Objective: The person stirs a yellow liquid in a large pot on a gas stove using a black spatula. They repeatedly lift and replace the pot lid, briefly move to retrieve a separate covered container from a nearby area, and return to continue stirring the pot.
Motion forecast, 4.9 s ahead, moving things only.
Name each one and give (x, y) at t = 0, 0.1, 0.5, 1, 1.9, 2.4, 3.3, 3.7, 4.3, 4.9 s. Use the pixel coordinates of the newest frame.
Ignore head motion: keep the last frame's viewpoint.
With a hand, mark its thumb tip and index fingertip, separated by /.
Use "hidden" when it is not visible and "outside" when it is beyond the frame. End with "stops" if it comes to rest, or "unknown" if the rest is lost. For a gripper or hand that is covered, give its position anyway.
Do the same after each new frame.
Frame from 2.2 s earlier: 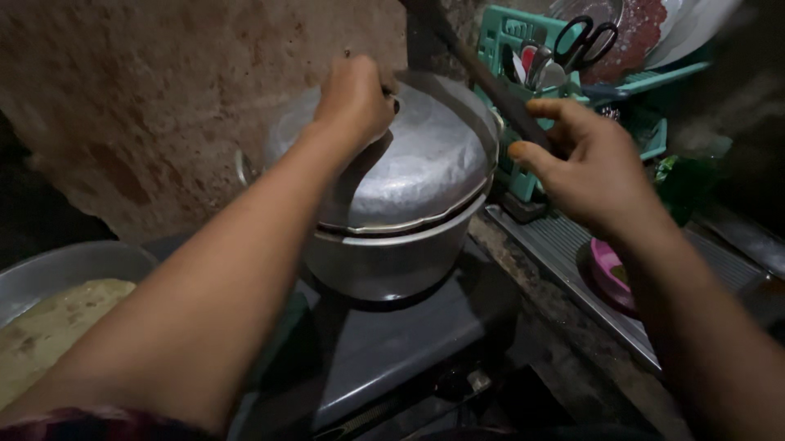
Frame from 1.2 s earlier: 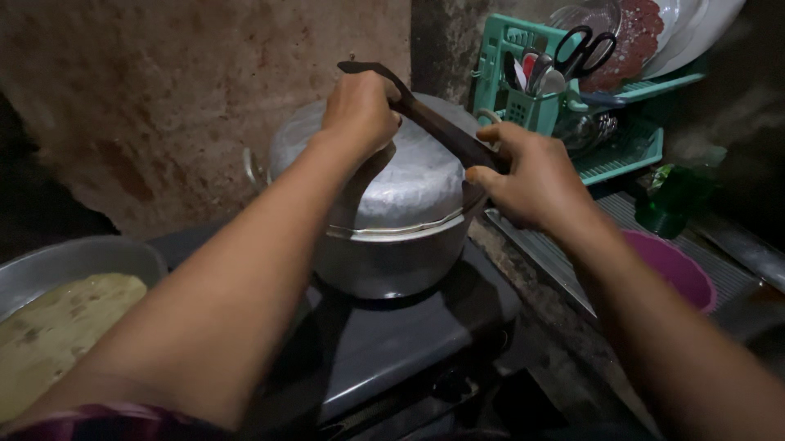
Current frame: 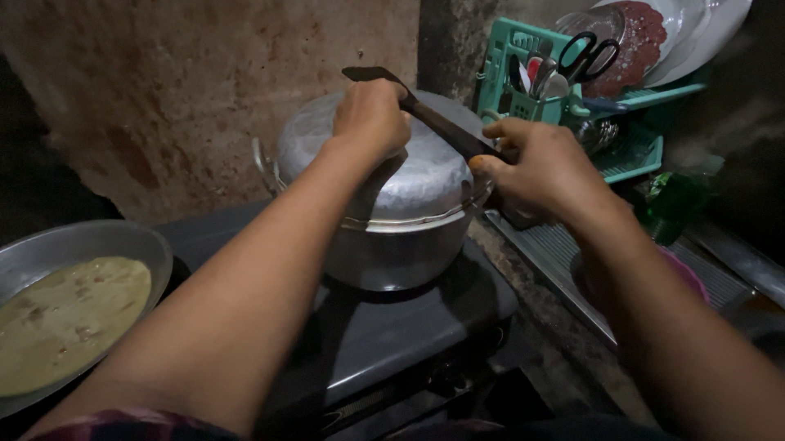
large domed aluminum pot lid: (392, 154) (395, 155) (400, 161) (399, 169) (417, 163) stops
black spatula: (442, 127) (444, 128) (456, 135) (468, 150) stops
left hand: (403, 118)/(404, 100) (406, 118)/(406, 101) (416, 113)/(405, 106) (411, 111)/(407, 106) (355, 253)/(356, 222) (340, 351)/(320, 325) (396, 354)/(389, 364) (443, 386)/(445, 346) outside (610, 366)/(600, 368)
right hand: (474, 168)/(492, 133) (480, 165)/(497, 131) (492, 138)/(504, 108) (498, 136)/(509, 111) (413, 237)/(399, 213) (352, 341)/(338, 315) (410, 352)/(413, 343) (462, 380)/(455, 349) outside (654, 364)/(634, 342)

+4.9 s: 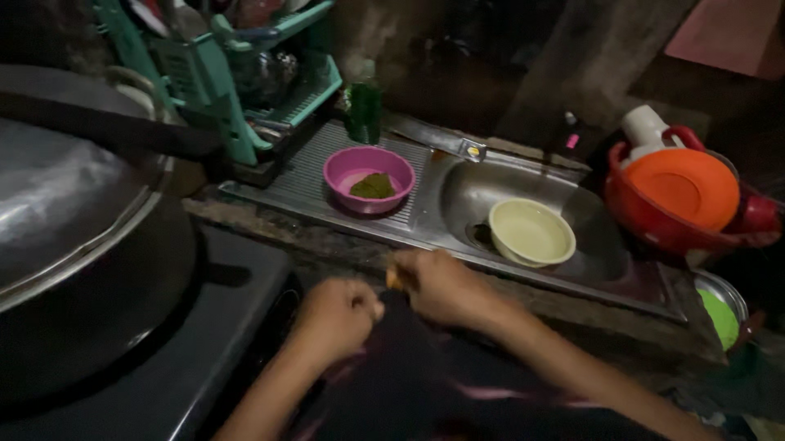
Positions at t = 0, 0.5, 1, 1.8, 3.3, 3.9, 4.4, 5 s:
left hand: (382, 306)/(376, 311) (451, 277)/(446, 254) (544, 298)/(541, 263) (658, 314)/(633, 267) outside outside outside outside
right hand: (412, 288)/(394, 273) (462, 268)/(464, 230) (565, 297)/(576, 257) (679, 327)/(699, 282) outside outside outside outside

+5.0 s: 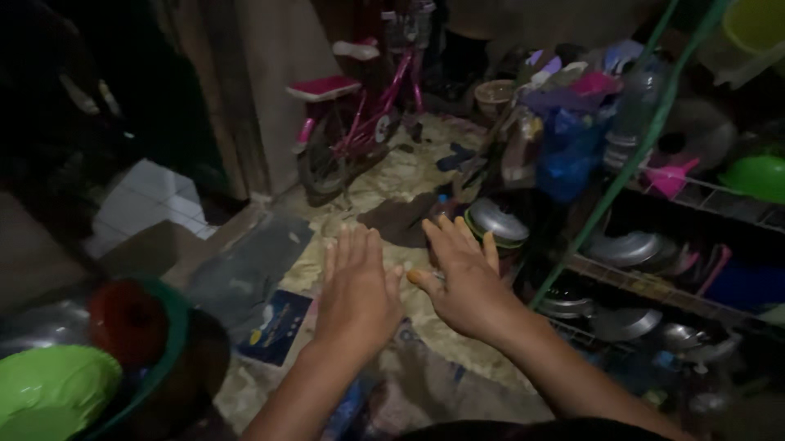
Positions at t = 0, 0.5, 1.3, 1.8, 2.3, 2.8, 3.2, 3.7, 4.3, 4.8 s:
small aluminum lid with black knob: (498, 219) (498, 219) (498, 219) (498, 219) (498, 219) (498, 219) (498, 222) (495, 226) (489, 217) (468, 188)
green plate with metal bowl of rice: (491, 235) (491, 235) (491, 235) (491, 235) (491, 235) (491, 235) (485, 238) (484, 245) (478, 236) (458, 211)
left hand: (397, 267)/(370, 229) (461, 224)/(439, 195) (461, 150)/(455, 130) (478, 174)/(471, 163) (467, 205)/(463, 195) (463, 220)/(460, 212) (462, 231)/(459, 225) (464, 240)/(460, 235) (449, 243)/(444, 239) (425, 213)/(422, 218)
right hand: (411, 275)/(430, 222) (473, 228)/(488, 188) (476, 157)/(495, 139) (489, 174)/(504, 163) (489, 217)/(499, 211) (495, 229)/(499, 237) (501, 241)/(500, 245) (515, 233)/(506, 251) (501, 225)/(500, 234) (487, 196)/(483, 210)

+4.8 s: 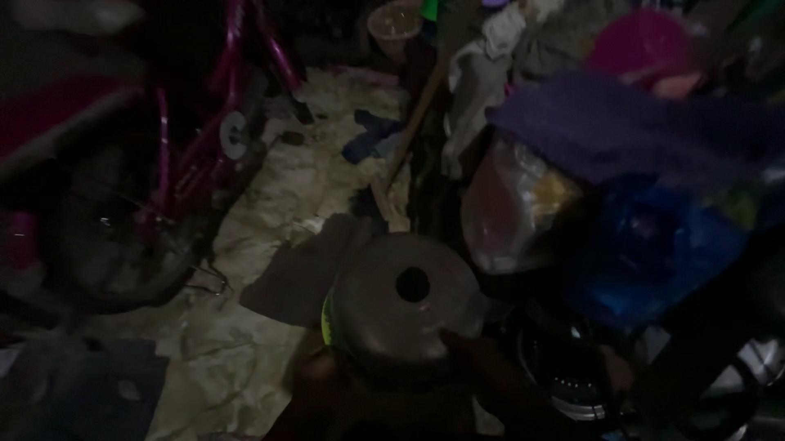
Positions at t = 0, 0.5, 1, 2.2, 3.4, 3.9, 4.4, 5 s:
small aluminum lid with black knob: (407, 300) (357, 249) (211, 187) hidden hidden hidden hidden hidden
green plate with metal bowl of rice: (399, 361) (352, 361) (285, 384) hidden hidden hidden hidden hidden
left hand: (343, 347)/(340, 355) (280, 357)/(285, 321) (205, 374)/(178, 318) unknown
right hand: (445, 334)/(442, 342) (426, 280)/(424, 286) (388, 234)/(370, 244) unknown

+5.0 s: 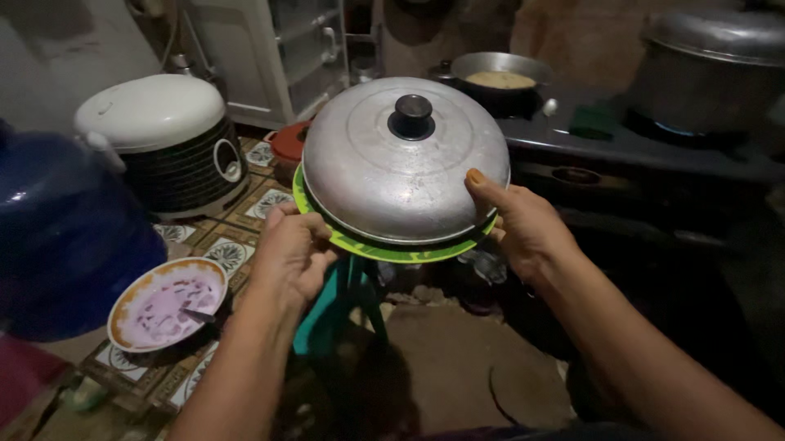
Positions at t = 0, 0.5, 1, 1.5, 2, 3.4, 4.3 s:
small aluminum lid with black knob: (406, 154) (386, 113) (390, 123) (402, 176) (403, 189) (414, 175) (395, 132)
green plate with metal bowl of rice: (399, 246) (461, 102) (469, 77) (447, 150) (446, 156) (456, 118) (456, 118)
left hand: (325, 230)/(308, 202) (323, 202)/(303, 178) (349, 197)/(341, 182) (371, 244)/(368, 233) (379, 251)/(377, 236) (404, 185)/(391, 165) (365, 115)/(366, 105)
right hand: (474, 178)/(475, 191) (443, 126)/(439, 132) (432, 119)/(426, 131) (444, 165)/(442, 174) (444, 180)/(443, 192) (443, 191)/(451, 192) (451, 131)/(443, 158)

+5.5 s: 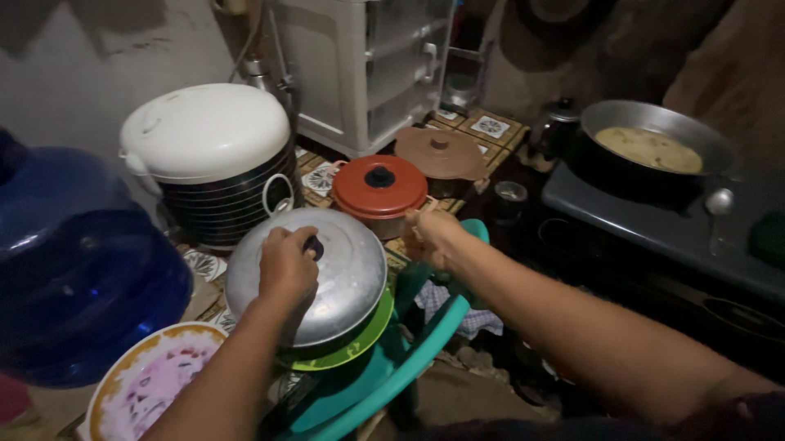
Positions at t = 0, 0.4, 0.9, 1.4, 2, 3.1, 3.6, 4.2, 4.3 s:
small aluminum lid with black knob: (307, 274) (284, 289) (194, 327) (194, 327) hidden hidden hidden hidden hidden
left hand: (309, 251)/(314, 230) (283, 274)/(284, 251) (345, 194)/(332, 166) outside outside outside outside outside outside
right hand: (400, 208)/(405, 219) (379, 211)/(376, 222) (405, 210)/(396, 210) outside outside outside outside outside outside

